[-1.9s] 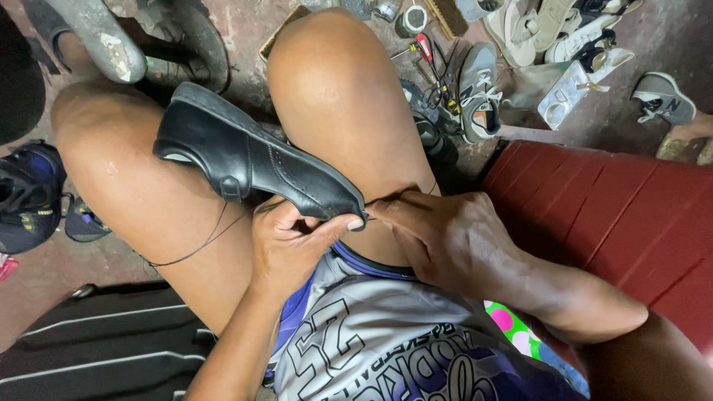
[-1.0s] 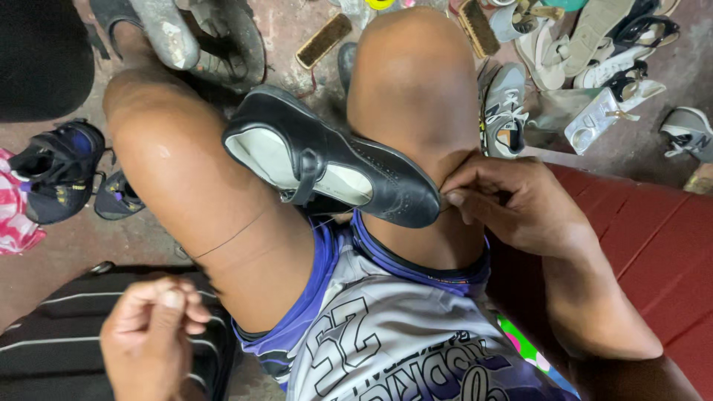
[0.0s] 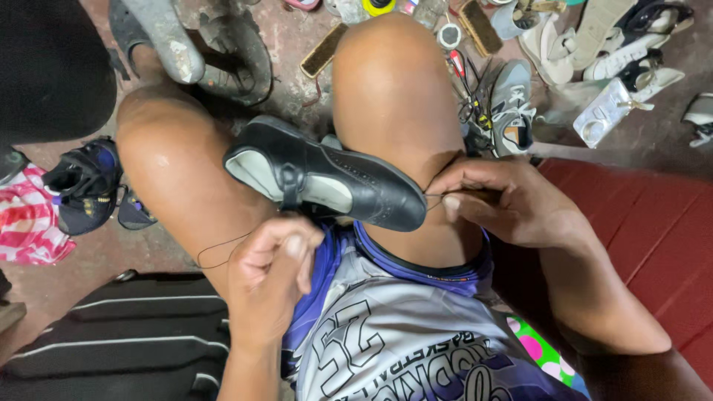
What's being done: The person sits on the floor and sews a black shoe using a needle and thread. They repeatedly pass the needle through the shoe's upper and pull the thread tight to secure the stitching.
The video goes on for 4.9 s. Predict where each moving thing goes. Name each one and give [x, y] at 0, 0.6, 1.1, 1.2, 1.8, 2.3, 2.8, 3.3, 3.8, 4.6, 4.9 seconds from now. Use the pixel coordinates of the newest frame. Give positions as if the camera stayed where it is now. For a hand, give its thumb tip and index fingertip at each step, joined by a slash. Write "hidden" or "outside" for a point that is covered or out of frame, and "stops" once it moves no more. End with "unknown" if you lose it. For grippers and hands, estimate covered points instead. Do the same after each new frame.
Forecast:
black leather strap shoe: [325, 176] [315, 169] [315, 169] [317, 168] [316, 166] [304, 166] [310, 170] [312, 166] [313, 170] [308, 172] [307, 170]
stitching awl needle: [439, 195] [419, 199] [414, 200] [413, 201] [407, 202] [404, 209] [429, 215] [451, 221] [438, 225] stops
black sewing thread: [223, 247] [211, 239] hidden hidden hidden [220, 228] [422, 199] [420, 197] [414, 200] [409, 205] [407, 204]
left hand: [296, 240]/[310, 233] [330, 203]/[339, 207] [332, 206]/[340, 217] [333, 206]/[340, 218] [332, 205]/[340, 213] [319, 201]/[312, 204] [317, 224]/[310, 202] [403, 241]/[398, 227] [375, 244]/[368, 230] [379, 244]/[371, 221] [374, 234]/[370, 227]
right hand: [449, 205]/[434, 192] [441, 204]/[422, 189] [431, 227]/[410, 208] [428, 226]/[408, 206] [418, 218]/[412, 204] [403, 220]/[439, 203] [447, 203]/[510, 191] [422, 245]/[469, 220] [410, 248]/[450, 226] [411, 246]/[454, 224] [411, 244]/[447, 222]

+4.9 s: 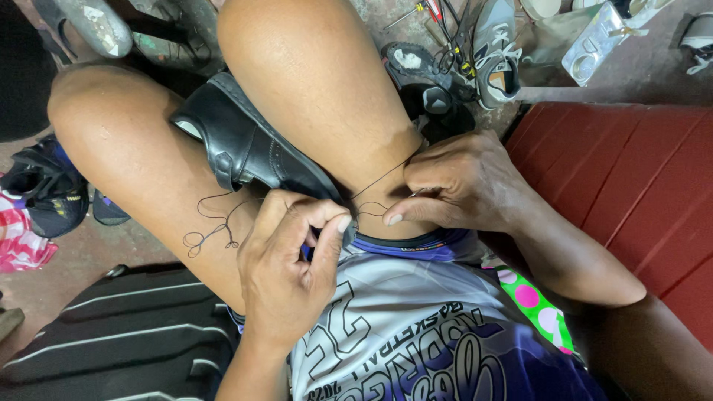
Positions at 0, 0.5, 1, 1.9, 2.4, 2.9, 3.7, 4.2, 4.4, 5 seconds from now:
black leather strap shoe: [261, 153] [260, 153] [263, 154] [267, 155] [256, 151] [262, 156] [248, 160] [270, 154] [296, 165] [289, 176]
stitching awl needle: [418, 194] [416, 193] [416, 193] [398, 242] [450, 200] [446, 155] [416, 185] [396, 206] [418, 191] [416, 191]
black sewing thread: [377, 180] [375, 182] [377, 183] [348, 192] [387, 214] [387, 189] [379, 196] [256, 205] [216, 225] [230, 236]
left hand: [345, 216]/[338, 209] [371, 233]/[360, 205] [369, 233]/[357, 212] [258, 218]/[253, 188] [351, 237]/[330, 175] [398, 252]/[341, 149] [389, 243]/[331, 145] [239, 242]/[221, 212] [284, 228]/[259, 209] [54, 304]/[77, 341]
right hand: [390, 222]/[427, 195] [389, 222]/[426, 193] [387, 222]/[424, 194] [369, 266]/[359, 181] [423, 223]/[420, 226] [435, 152]/[431, 143] [405, 228]/[385, 207] [357, 231]/[357, 165] [381, 215]/[380, 149] [376, 219]/[375, 166]

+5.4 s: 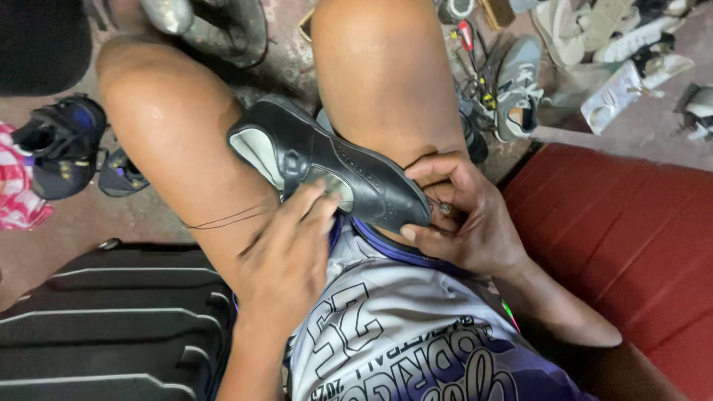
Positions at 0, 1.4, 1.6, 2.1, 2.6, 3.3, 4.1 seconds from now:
black leather strap shoe: [330, 167] [313, 164] [316, 161] [313, 162] [314, 171] [303, 169] [289, 160]
stitching awl needle: [443, 207] [416, 210] [414, 213] [416, 214] [422, 195] [475, 168] [403, 256]
black sewing thread: [232, 217] [237, 207] [222, 208] [200, 214] [450, 173] [417, 185] [426, 189]
left hand: [308, 229]/[318, 208] [305, 217]/[307, 238] [319, 203]/[320, 194] [326, 203]/[305, 205] [317, 206]/[304, 210] [347, 251]/[341, 219] [344, 245]/[335, 213]
right hand: [407, 232]/[415, 175] [381, 251]/[392, 175] [378, 243]/[388, 178] [380, 250]/[394, 185] [423, 199]/[434, 224] [477, 192]/[444, 183] [420, 260]/[391, 239]

